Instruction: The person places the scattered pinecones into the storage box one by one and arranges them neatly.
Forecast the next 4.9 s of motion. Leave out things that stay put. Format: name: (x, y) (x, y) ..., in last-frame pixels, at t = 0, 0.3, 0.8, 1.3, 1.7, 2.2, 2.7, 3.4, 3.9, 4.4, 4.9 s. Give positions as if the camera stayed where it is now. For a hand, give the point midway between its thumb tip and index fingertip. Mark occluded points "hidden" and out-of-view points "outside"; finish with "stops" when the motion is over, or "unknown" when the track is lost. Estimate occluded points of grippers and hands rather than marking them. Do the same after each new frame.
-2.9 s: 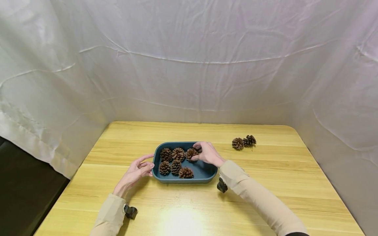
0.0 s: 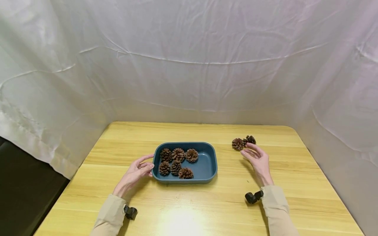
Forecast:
brown pinecone: (238, 144) (238, 144) (238, 144) (238, 144) (238, 144) (234, 140) (232, 140) (230, 142) stops
right hand: (246, 148) (245, 148) (244, 147) (243, 146) (240, 144) (238, 143) (233, 138) (232, 140) stops

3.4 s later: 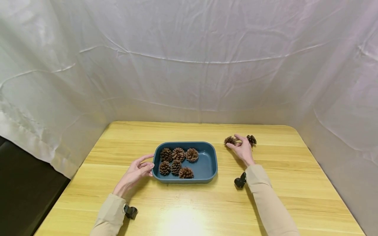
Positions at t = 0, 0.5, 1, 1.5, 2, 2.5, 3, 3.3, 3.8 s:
brown pinecone: (230, 142) (228, 143) (228, 144) (228, 143) (226, 140) (221, 137) (212, 139) (208, 142) (200, 149)
right hand: (232, 139) (230, 141) (230, 142) (230, 140) (228, 137) (222, 133) (215, 137) (210, 141) (202, 148)

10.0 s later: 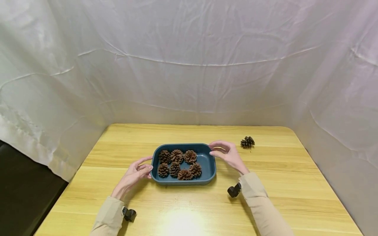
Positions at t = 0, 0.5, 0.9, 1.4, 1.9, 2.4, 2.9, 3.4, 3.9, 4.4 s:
right hand: (212, 149) (225, 146) (234, 145) (248, 143) (257, 144) (260, 144) (260, 145) (256, 145) (250, 141) (246, 141)

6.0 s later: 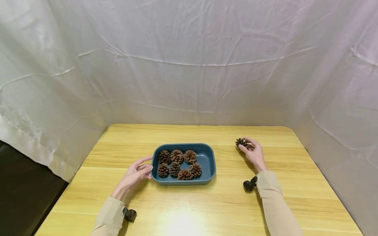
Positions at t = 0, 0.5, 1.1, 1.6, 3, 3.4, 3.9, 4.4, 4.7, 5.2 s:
dark brown pinecone: (242, 144) (242, 142) (242, 142) (239, 142) (228, 139) (223, 140) (216, 143) (209, 148) (208, 149) (206, 153)
right hand: (243, 141) (243, 141) (240, 139) (239, 138) (229, 136) (225, 136) (219, 140) (212, 146) (210, 147) (208, 152)

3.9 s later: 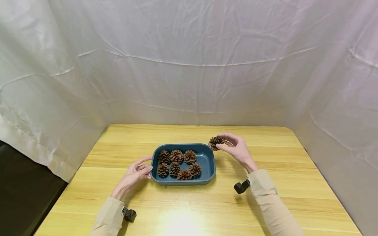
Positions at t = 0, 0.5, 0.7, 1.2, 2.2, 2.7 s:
dark brown pinecone: (216, 143) (209, 148) (207, 149) (206, 153) (204, 158) (204, 159)
right hand: (219, 141) (212, 146) (210, 147) (208, 152) (204, 157) (203, 158)

